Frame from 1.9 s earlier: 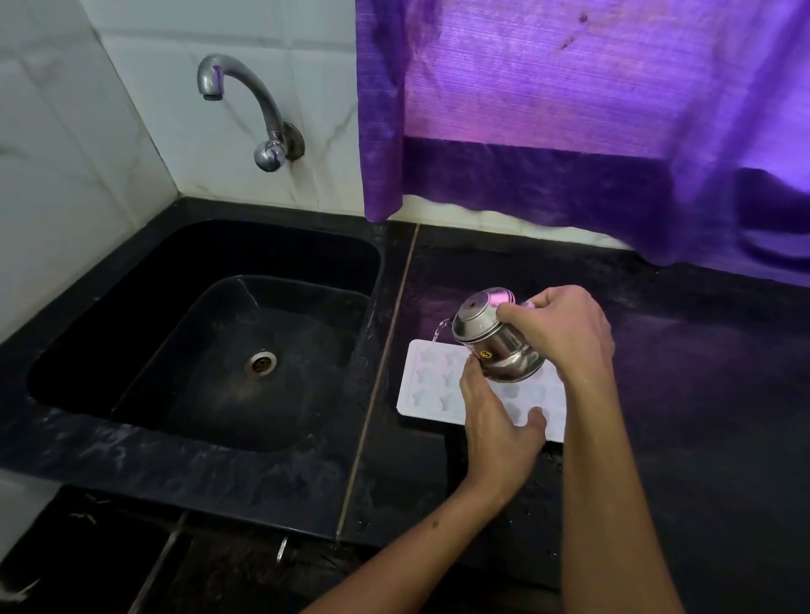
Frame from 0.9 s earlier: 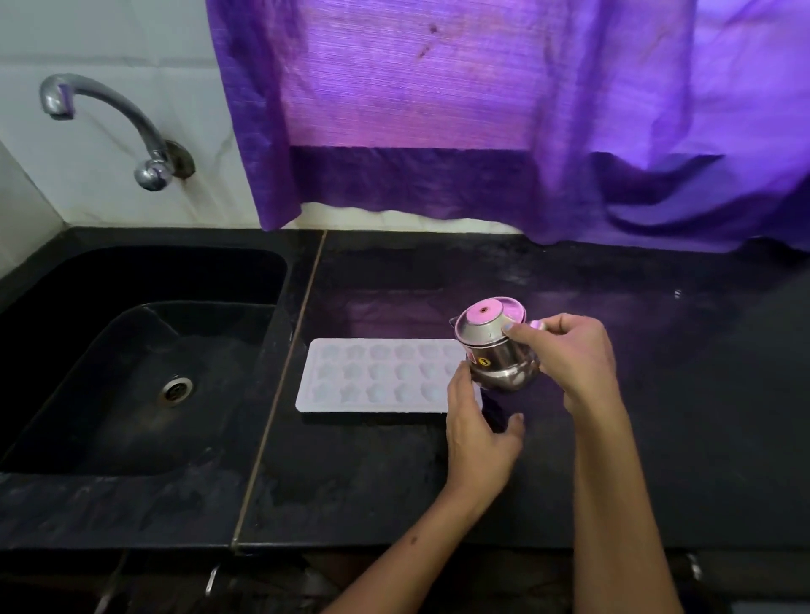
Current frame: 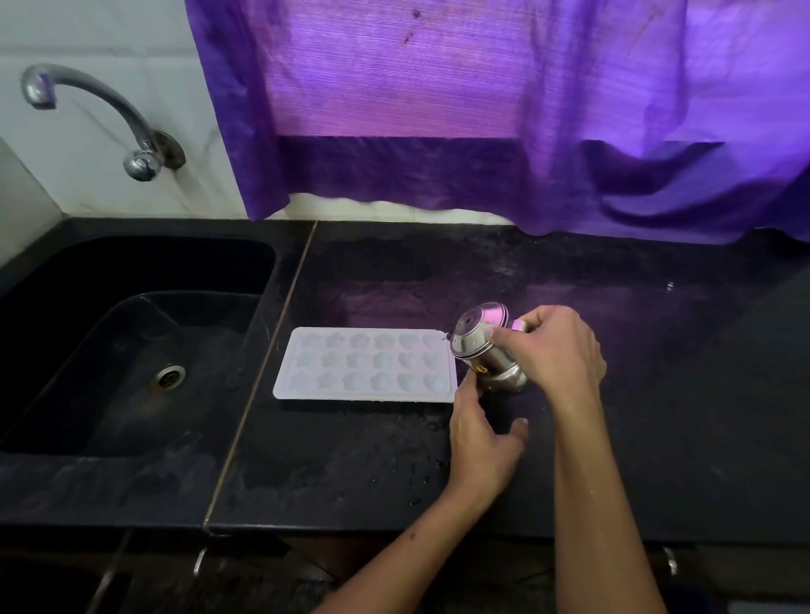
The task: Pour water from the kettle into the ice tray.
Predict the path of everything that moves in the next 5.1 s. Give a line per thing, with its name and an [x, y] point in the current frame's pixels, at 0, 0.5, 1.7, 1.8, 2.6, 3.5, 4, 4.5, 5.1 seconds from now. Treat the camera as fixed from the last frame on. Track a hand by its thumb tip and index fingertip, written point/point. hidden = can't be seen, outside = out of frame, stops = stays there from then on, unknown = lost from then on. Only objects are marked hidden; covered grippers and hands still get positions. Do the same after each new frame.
small steel kettle with lid: [489, 347] [490, 345] [465, 340] [466, 340] [440, 339] [432, 333] [413, 334] [398, 335] [396, 330]
left hand: [525, 424]/[482, 362] [525, 421]/[478, 362] [512, 413]/[469, 359] [510, 413]/[467, 358] [473, 412]/[442, 361] [460, 400]/[430, 357] [441, 401]/[407, 357] [425, 397]/[396, 358] [418, 391]/[389, 351]
right hand: [490, 325]/[514, 339] [495, 324]/[514, 336] [466, 321]/[488, 330] [469, 321]/[489, 330] [440, 317]/[464, 326] [431, 313]/[454, 324] [409, 310]/[434, 319] [391, 310]/[417, 320] [391, 302]/[416, 316]

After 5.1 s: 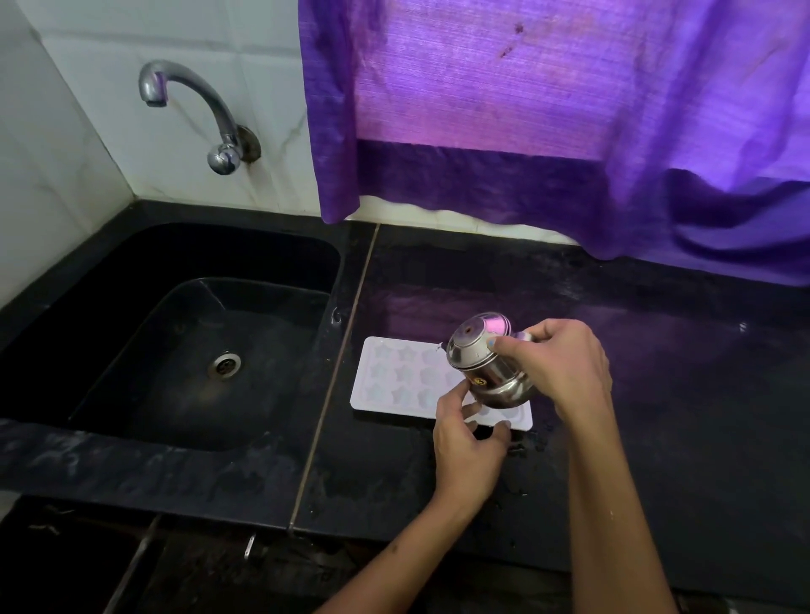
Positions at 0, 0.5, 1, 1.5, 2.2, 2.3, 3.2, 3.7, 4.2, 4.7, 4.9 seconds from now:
small steel kettle with lid: [489, 360] [474, 354] [463, 356] [460, 358] [428, 349] [429, 349] [552, 374] [583, 402] [591, 409] [589, 395] [571, 393]
left hand: [503, 421]/[474, 377] [493, 417]/[461, 373] [481, 419]/[454, 377] [479, 419]/[449, 375] [465, 405]/[426, 368] [466, 405]/[427, 368] [558, 449]/[537, 390] [594, 479]/[581, 423] [603, 483]/[584, 429] [594, 472]/[565, 409] [578, 469]/[559, 413]
right hand: [492, 335]/[516, 350] [473, 329]/[498, 347] [462, 333]/[484, 352] [461, 332]/[485, 348] [426, 325]/[446, 341] [426, 323]/[446, 339] [564, 351]/[588, 370] [590, 375]/[617, 394] [592, 381]/[623, 402] [594, 377]/[624, 396] [574, 370]/[604, 389]

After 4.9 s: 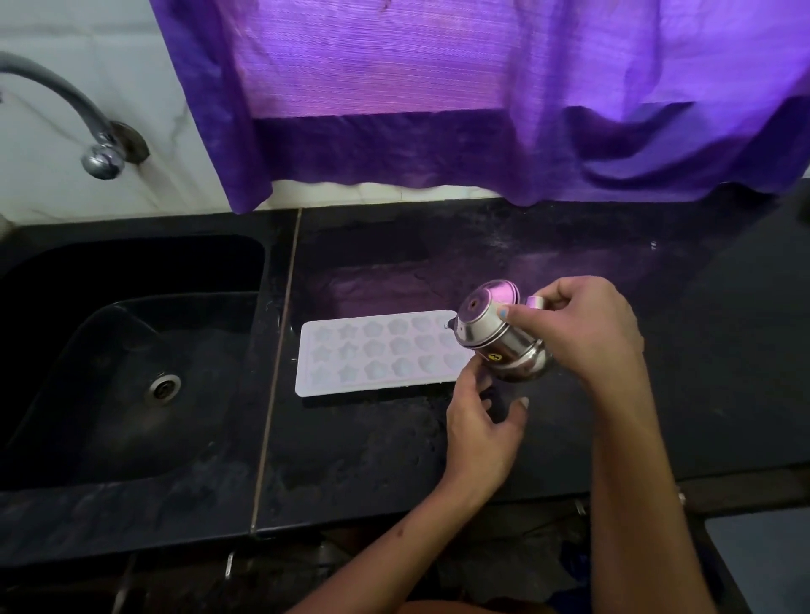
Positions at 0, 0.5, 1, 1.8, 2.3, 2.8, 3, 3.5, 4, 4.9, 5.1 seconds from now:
small steel kettle with lid: [501, 329] [489, 335] [489, 332] [455, 332] [460, 326] [432, 327] [430, 329] [431, 326] [408, 330] [400, 331] [395, 326]
left hand: [522, 400]/[495, 352] [513, 405]/[488, 356] [507, 403]/[477, 356] [486, 397]/[457, 356] [481, 392]/[449, 348] [466, 389]/[435, 349] [463, 390]/[434, 353] [462, 390]/[428, 348] [447, 392]/[405, 347] [440, 394]/[400, 350] [437, 389]/[393, 346]
right hand: [498, 304]/[528, 317] [484, 307]/[512, 317] [487, 306]/[515, 318] [449, 310]/[476, 316] [450, 308]/[482, 316] [423, 306]/[452, 314] [420, 306]/[449, 313] [425, 306]/[453, 311] [400, 309]/[421, 313] [391, 309]/[414, 315] [388, 305]/[411, 310]

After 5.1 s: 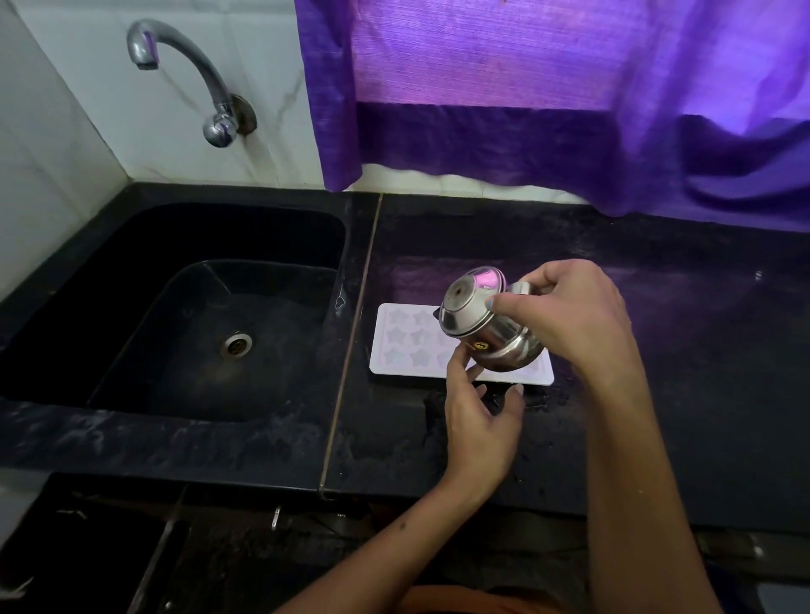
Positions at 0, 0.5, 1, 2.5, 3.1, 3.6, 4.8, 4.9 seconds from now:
small steel kettle with lid: [489, 319] [463, 319] [462, 317] [456, 231] [455, 194] [450, 194] [449, 201] [449, 201]
left hand: [521, 388]/[478, 338] [500, 385]/[462, 339] [499, 384]/[461, 341] [428, 236]/[422, 216] [431, 196]/[422, 183] [428, 193]/[417, 181] [413, 212]/[412, 205] [408, 228]/[407, 221]
right hand: [490, 297]/[512, 305] [455, 295]/[483, 303] [455, 296]/[480, 301] [477, 226]/[483, 225] [473, 189]/[475, 185] [468, 189]/[469, 187] [520, 203]/[521, 212] [525, 220]/[526, 229]

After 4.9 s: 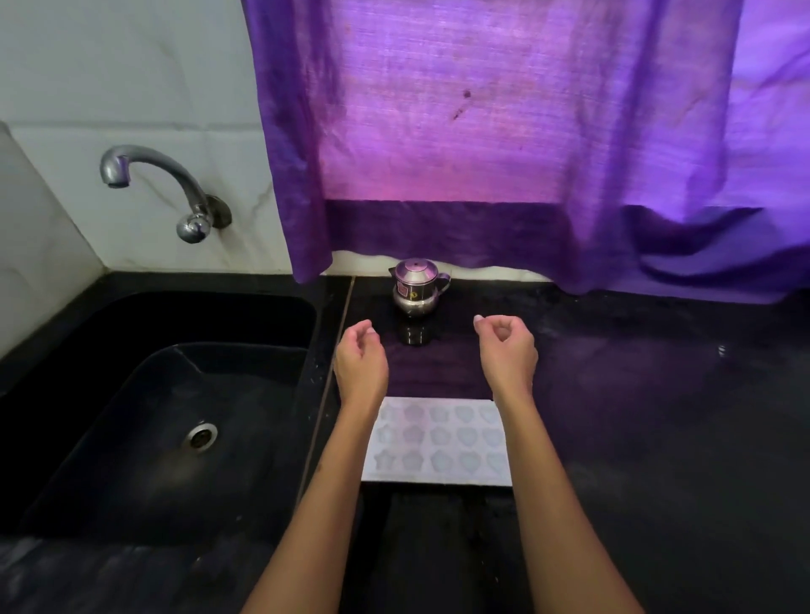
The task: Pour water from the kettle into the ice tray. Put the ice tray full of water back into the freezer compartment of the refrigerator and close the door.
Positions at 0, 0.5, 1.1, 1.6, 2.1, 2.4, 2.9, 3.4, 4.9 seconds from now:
white ice tray: [438, 439] [427, 438] [424, 438] [396, 424] [303, 414] [239, 439] outside hidden hidden
left hand: [367, 326]/[368, 317] [341, 407]/[323, 406] [337, 419]/[344, 438] [304, 406]/[313, 421] [195, 419]/[186, 445] [101, 479]/[110, 501] outside unknown
right hand: [482, 315]/[485, 322] [510, 397]/[532, 406] [513, 407]/[516, 432] [490, 393]/[491, 428] [401, 364]/[407, 398] [337, 359]/[349, 394] [151, 514]/[191, 542] outside unknown

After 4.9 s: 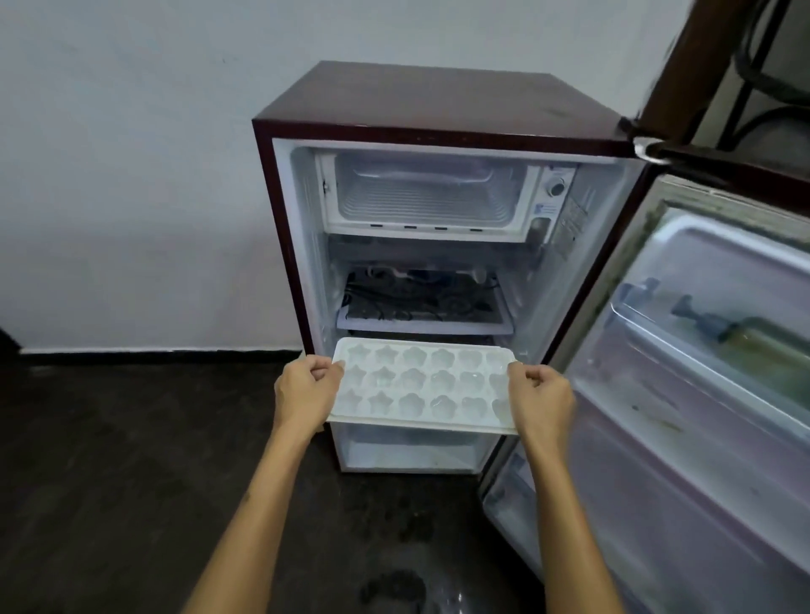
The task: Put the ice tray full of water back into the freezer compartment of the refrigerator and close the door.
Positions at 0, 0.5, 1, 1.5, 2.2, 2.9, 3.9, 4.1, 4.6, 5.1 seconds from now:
white ice tray: [424, 385] [428, 307] [429, 222] [424, 194] stops
left hand: [339, 358]/[337, 362] [354, 283]/[351, 279] [364, 204]/[366, 216] [377, 179]/[365, 188] [379, 183]/[370, 181] [389, 204]/[373, 194] [448, 336]/[425, 296] [492, 361]/[464, 312] outside outside
right hand: [517, 364]/[510, 375] [505, 282]/[502, 288] [496, 202]/[489, 206] [483, 179]/[478, 192] [473, 187]/[472, 197] [469, 182]/[477, 178] [549, 307]/[556, 280] [606, 331]/[617, 297] outside outside

